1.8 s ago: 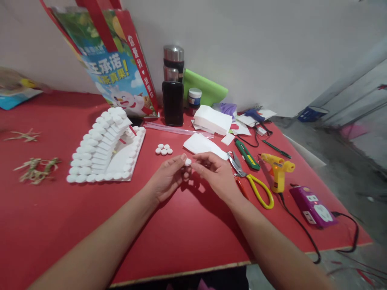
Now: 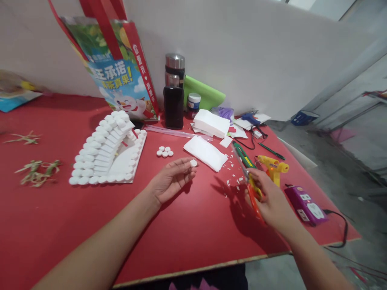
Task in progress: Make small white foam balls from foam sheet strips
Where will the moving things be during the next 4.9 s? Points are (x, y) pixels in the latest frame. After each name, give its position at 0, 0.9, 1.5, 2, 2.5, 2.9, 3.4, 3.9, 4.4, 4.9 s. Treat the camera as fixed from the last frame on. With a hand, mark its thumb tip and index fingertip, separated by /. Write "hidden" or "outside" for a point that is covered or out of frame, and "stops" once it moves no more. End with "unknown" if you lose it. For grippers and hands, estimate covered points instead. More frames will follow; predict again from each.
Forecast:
small white foam ball: (193, 164) hidden hidden (197, 168) (196, 169) (197, 171) (193, 167) (185, 166) (189, 168) (194, 171)
scissors with red and yellow handles: (250, 182) (217, 182) (220, 185) (232, 181) (236, 182) (247, 178) (244, 176) (246, 177) (250, 178) (250, 178)
left hand: (193, 166)/(192, 162) (197, 172)/(196, 169) (200, 172)/(200, 171) (197, 173)/(196, 166) (199, 170)/(194, 165) (198, 172)/(197, 172) (194, 169)/(194, 167) (185, 167)/(188, 165) (194, 172)/(200, 153) (194, 173)/(201, 156)
right hand: (245, 191)/(245, 173) (210, 187)/(214, 177) (213, 190)/(215, 179) (221, 190)/(227, 172) (226, 187)/(232, 172) (242, 181)/(249, 174) (242, 181)/(246, 175) (245, 181)/(249, 175) (190, 166)/(194, 177) (191, 168)/(205, 178)

